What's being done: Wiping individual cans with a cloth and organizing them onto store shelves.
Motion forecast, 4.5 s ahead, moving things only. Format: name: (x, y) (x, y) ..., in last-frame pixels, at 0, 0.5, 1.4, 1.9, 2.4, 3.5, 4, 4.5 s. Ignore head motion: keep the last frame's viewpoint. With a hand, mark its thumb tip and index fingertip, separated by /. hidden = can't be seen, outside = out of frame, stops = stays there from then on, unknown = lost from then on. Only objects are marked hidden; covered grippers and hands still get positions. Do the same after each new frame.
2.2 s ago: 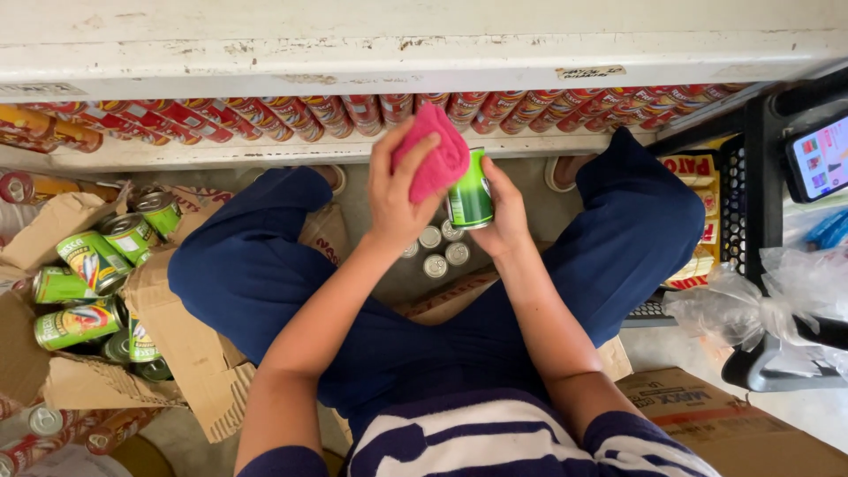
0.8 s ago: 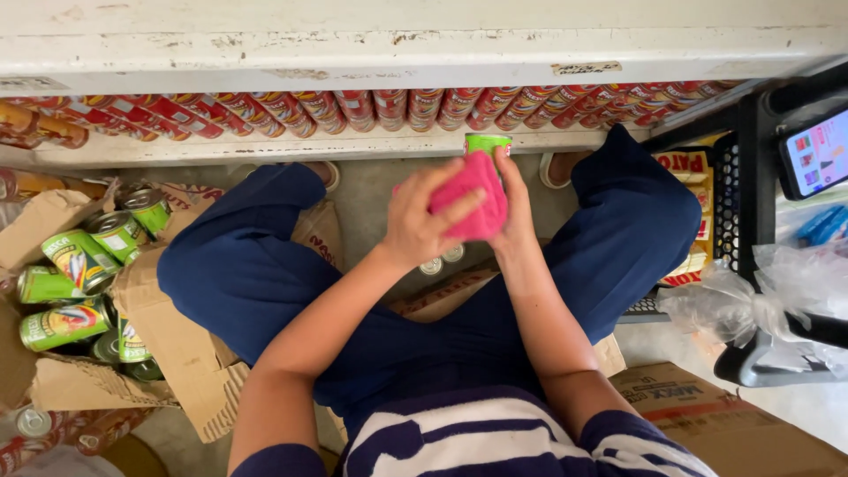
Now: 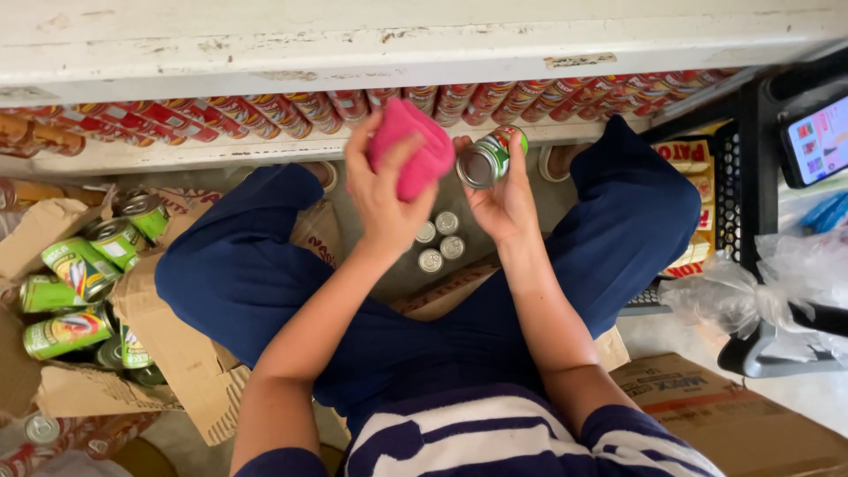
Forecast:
pink cloth: (412, 146) (432, 191) (423, 185) (414, 182) (405, 180) (393, 174) (417, 196) (401, 186)
green 555 sardine can: (492, 156) (499, 152) (499, 156) (495, 156) (491, 160) (458, 186) stops
left hand: (431, 172)/(417, 137) (458, 210)/(462, 187) (450, 212)/(462, 188) (439, 206)/(447, 180) (437, 199)/(440, 173) (420, 189)/(421, 161) (440, 211)/(443, 181) (435, 196)/(438, 172)
right hand: (522, 134)/(476, 135) (523, 137)/(480, 133) (516, 142)/(483, 138) (513, 140)/(476, 138) (508, 144)/(482, 141) (449, 202)/(448, 160) stops

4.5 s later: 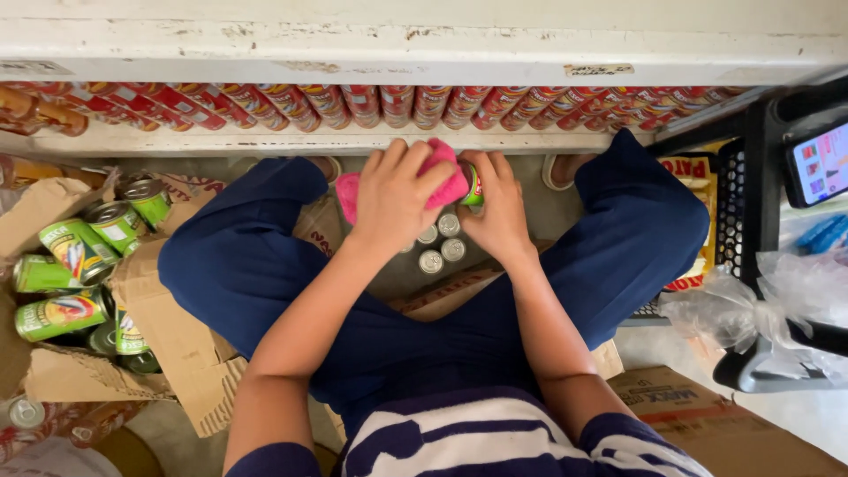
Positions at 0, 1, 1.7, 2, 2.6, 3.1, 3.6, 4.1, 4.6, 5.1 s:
pink cloth: (413, 183) (409, 185) (425, 197) (404, 198) (419, 201) (426, 188) (451, 42) outside stops
green 555 sardine can: (470, 184) (466, 182) (471, 179) (470, 181) (471, 178) (472, 175) (511, 160) (497, 90) outside outside
left hand: (447, 194)/(452, 170) (436, 197)/(441, 163) (451, 208)/(451, 176) (433, 202)/(434, 173) (446, 211)/(442, 180) (456, 207)/(451, 176) (514, 75)/(548, 47) (450, 125)/outside outside outside
right hand: (462, 205)/(465, 157) (467, 208)/(462, 160) (465, 198)/(461, 155) (463, 200)/(458, 154) (463, 197)/(460, 153) (463, 195)/(463, 149) (478, 187)/(520, 125) (523, 108)/(508, 52) outside outside

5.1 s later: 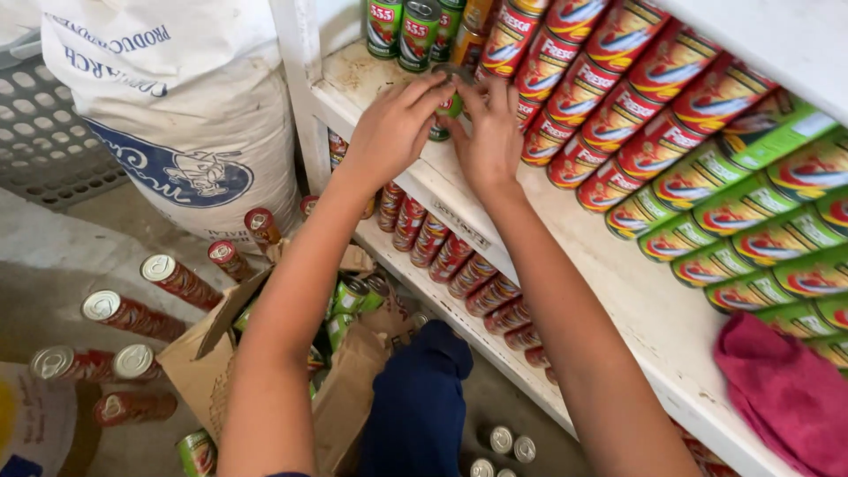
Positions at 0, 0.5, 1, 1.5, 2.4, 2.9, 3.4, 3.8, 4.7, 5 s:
pink cloth: (787, 391) (787, 391) (787, 391) (787, 391) (787, 391) (787, 391) (733, 374) (701, 364) (576, 428) (578, 440)
green 555 sardine can: (445, 106) (433, 64) (438, 67) (433, 67) hidden hidden hidden hidden hidden hidden
green 555 sardine can: outside outside outside outside outside outside (506, 474) (557, 472) (623, 471) (629, 475)
left hand: (434, 128)/(451, 89) (406, 56)/(433, 22) (398, 46)/(412, 24) (405, 37)/(402, 30) (454, 446)/(438, 446) unknown
right hand: (446, 120)/(457, 79) (455, 50)/(460, 46) (460, 57)/(465, 59) (459, 51)/(457, 51) (544, 325)/(544, 311) outside/(570, 461) outside/(508, 456) (559, 469)/(581, 460) (658, 462)/(653, 449) outside/(648, 448)

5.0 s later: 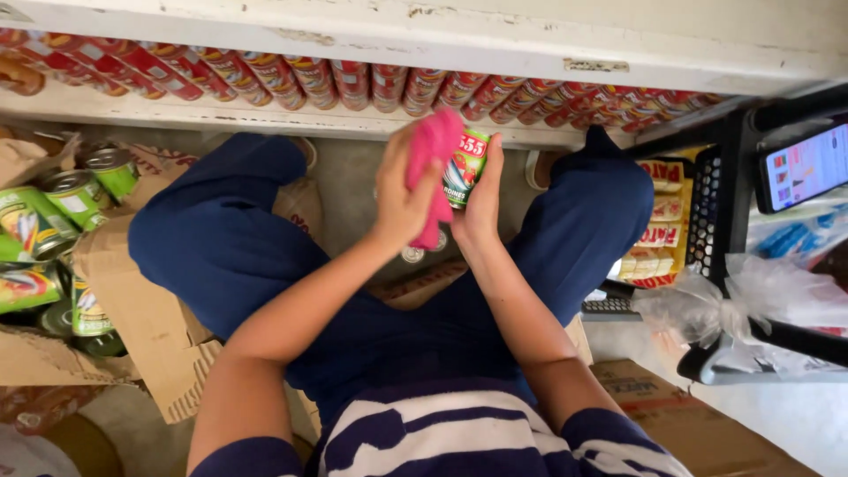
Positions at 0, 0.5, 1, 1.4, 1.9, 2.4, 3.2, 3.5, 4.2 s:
green 555 sardine can: (465, 168) (467, 170) (479, 150) (476, 152) (484, 152) (480, 153) (472, 176) (468, 177) (476, 173)
left hand: (441, 167)/(436, 131) (443, 170)/(443, 142) (456, 199)/(464, 167) (446, 184)/(447, 152) (454, 194)/(458, 165) (461, 199)/(465, 170) (450, 191)/(448, 162) (441, 173)/(435, 149) (453, 185)/(455, 156)
right hand: (499, 139)/(458, 134) (504, 148)/(477, 134) (499, 150)/(482, 137) (484, 147)/(487, 124) (494, 150)/(494, 126) (507, 153)/(482, 145) (511, 156)/(479, 139) (487, 151)/(481, 139) (510, 146)/(480, 129)

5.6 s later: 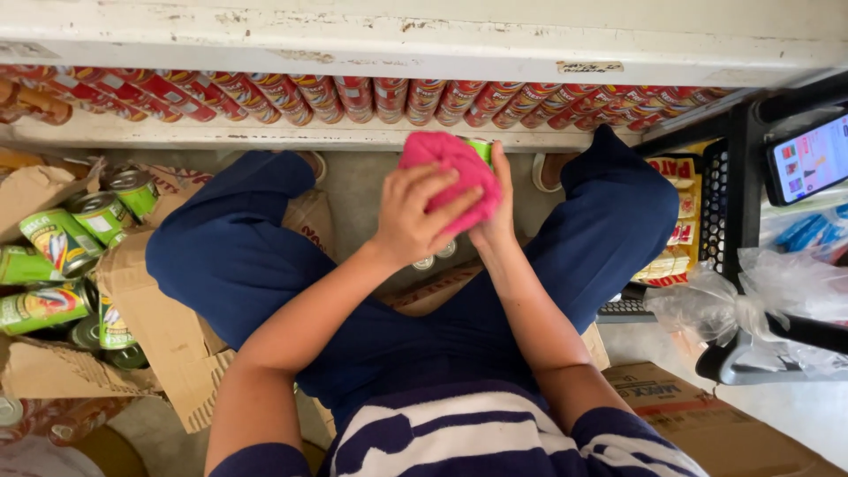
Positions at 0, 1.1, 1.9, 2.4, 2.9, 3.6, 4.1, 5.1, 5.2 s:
pink cloth: (450, 179) (451, 170) (447, 170) (427, 150) (420, 139) (414, 140) (440, 170) (450, 181) (462, 200)
green 555 sardine can: (478, 156) (483, 157) (481, 171) (468, 171) (470, 166) (458, 173) (473, 157) (479, 151) (490, 156)
left hand: (465, 209)/(471, 183) (461, 205)/(472, 181) (462, 204)/(468, 181) (452, 184)/(453, 159) (446, 170)/(443, 146) (437, 174)/(434, 148) (459, 199)/(468, 183) (463, 212)/(475, 192) (471, 232)/(491, 218)
right hand: (499, 146)/(456, 145) (505, 142)/(474, 130) (502, 144)/(470, 139) (484, 150)/(458, 147) (493, 148)/(468, 141) (470, 165)/(449, 152) (492, 149)/(459, 146) (504, 141)/(470, 141) (514, 138)/(481, 140)

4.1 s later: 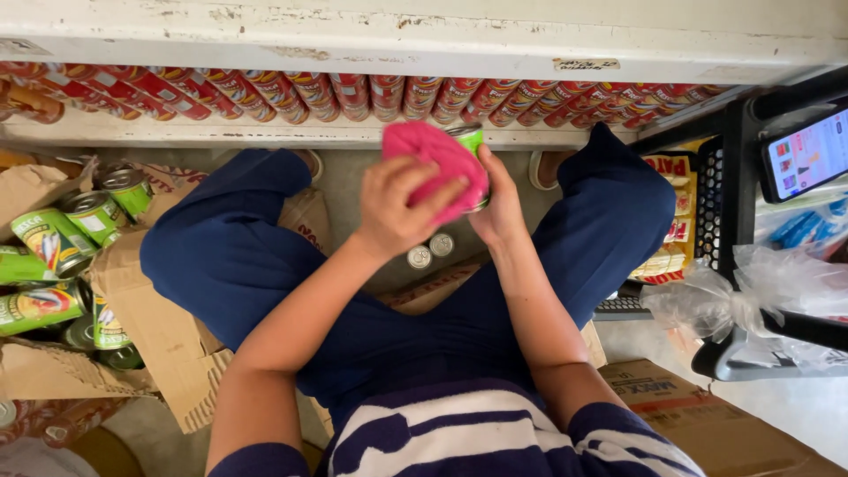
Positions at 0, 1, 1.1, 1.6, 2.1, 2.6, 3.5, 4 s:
pink cloth: (435, 170) (445, 180) (457, 200) (414, 150) (418, 157) (452, 192) (409, 148) (417, 145)
green 555 sardine can: (468, 156) (474, 150) (485, 155) (464, 172) (466, 167) (480, 154) (452, 162) (456, 165)
left hand: (454, 199)/(463, 183) (458, 212)/(470, 191) (467, 231)/(487, 217) (435, 176)/(436, 152) (437, 186)/(437, 162) (460, 226)/(473, 201) (429, 171)/(428, 147) (432, 170)/(434, 147)
right hand: (487, 148)/(454, 146) (499, 140)/(465, 140) (508, 137)/(476, 140) (488, 149)/(455, 152) (488, 146)/(463, 148) (505, 138)/(475, 136) (472, 149)/(461, 135) (470, 149)/(462, 135)

